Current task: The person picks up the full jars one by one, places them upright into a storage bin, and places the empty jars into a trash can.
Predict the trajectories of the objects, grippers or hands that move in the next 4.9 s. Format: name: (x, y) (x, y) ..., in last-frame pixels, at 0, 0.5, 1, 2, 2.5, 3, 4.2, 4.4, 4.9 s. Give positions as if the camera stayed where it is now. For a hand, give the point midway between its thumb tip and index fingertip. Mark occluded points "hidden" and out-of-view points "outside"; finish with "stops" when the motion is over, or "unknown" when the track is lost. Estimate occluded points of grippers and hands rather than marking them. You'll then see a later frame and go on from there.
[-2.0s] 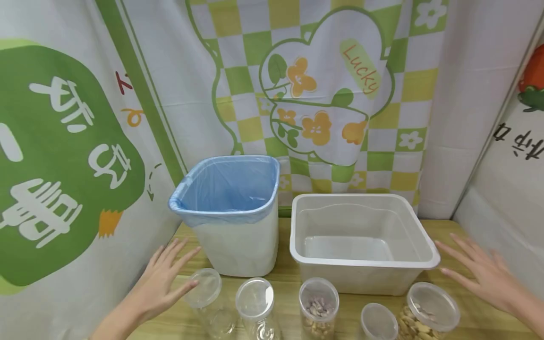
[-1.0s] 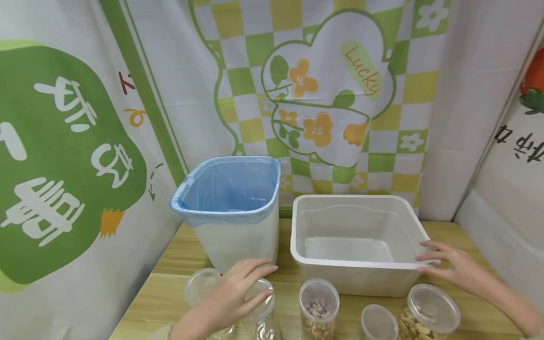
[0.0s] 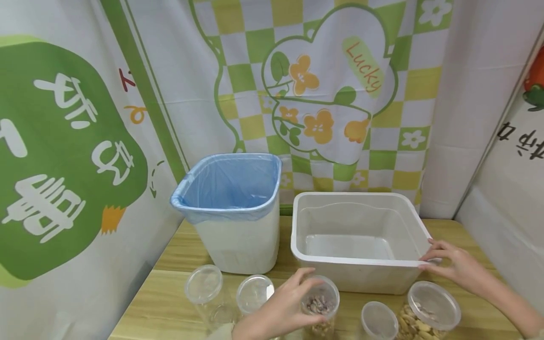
narrow clear jar of nuts: (320, 308) (320, 308) (321, 303) (330, 254) (333, 219) (333, 209) (323, 232) stops
left hand: (319, 297) (320, 301) (319, 287) (330, 218) (334, 182) (333, 179) (323, 211) (323, 215) (323, 216)

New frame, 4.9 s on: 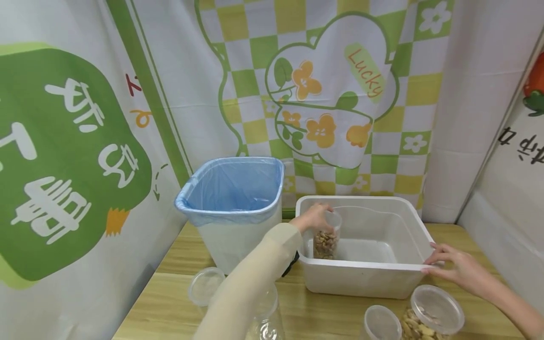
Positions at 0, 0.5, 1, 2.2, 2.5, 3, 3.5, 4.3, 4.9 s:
left hand: (326, 220) (333, 209) (358, 224) (409, 299) (417, 305) (424, 316) stops

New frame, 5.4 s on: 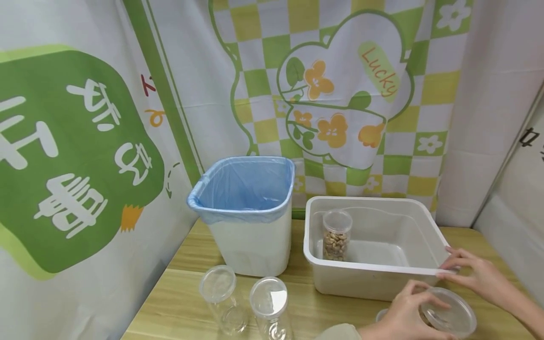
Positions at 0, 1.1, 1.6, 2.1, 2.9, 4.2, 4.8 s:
wide clear jar of nuts: (445, 319) (444, 308) (444, 300) (432, 278) (402, 235) (351, 228) (349, 235)
left hand: (438, 318) (440, 305) (438, 286) (419, 253) (392, 205) (356, 208) (351, 224)

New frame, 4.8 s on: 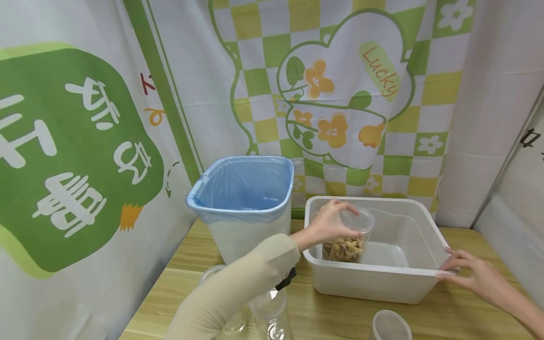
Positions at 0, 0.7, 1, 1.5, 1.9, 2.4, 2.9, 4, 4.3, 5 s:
wide clear jar of nuts: (348, 236) (351, 245) (352, 248) (357, 249) (353, 248) stops
left hand: (351, 225) (349, 243) (351, 248) (352, 248) (345, 245) (346, 236) (327, 230) (239, 211) (224, 210) (210, 212)
right hand: (428, 273) (428, 272) (429, 272) (429, 272) (428, 273) (417, 260) (402, 264) (378, 309) (377, 317) (379, 326)

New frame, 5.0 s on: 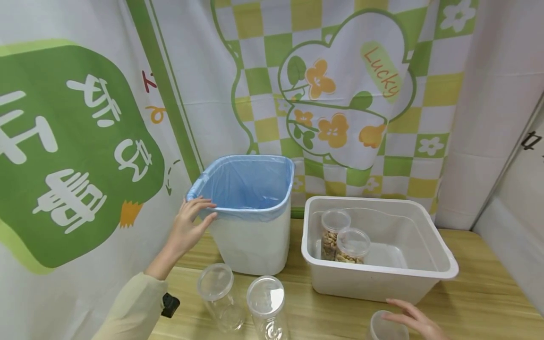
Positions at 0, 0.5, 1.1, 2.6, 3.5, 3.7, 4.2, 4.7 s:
empty clear lidded jar: (388, 329) (388, 328) (377, 321) (337, 232) (300, 172) (287, 167) (275, 178) (265, 200)
right hand: (378, 327) (377, 327) (366, 318) (344, 215) (305, 154) (290, 149) (268, 160) (256, 177)

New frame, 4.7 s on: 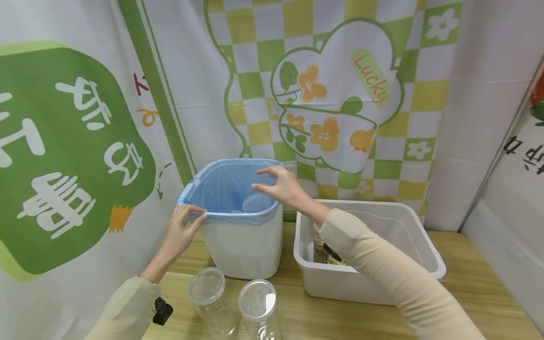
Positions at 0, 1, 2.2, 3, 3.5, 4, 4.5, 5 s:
empty clear lidded jar: (261, 313) (261, 313) (261, 313) (260, 314) (260, 313) (265, 301) (276, 273) (287, 253)
right hand: (249, 180) (254, 223) (256, 284) (251, 302) (250, 306) (259, 286) (274, 252) (291, 226)

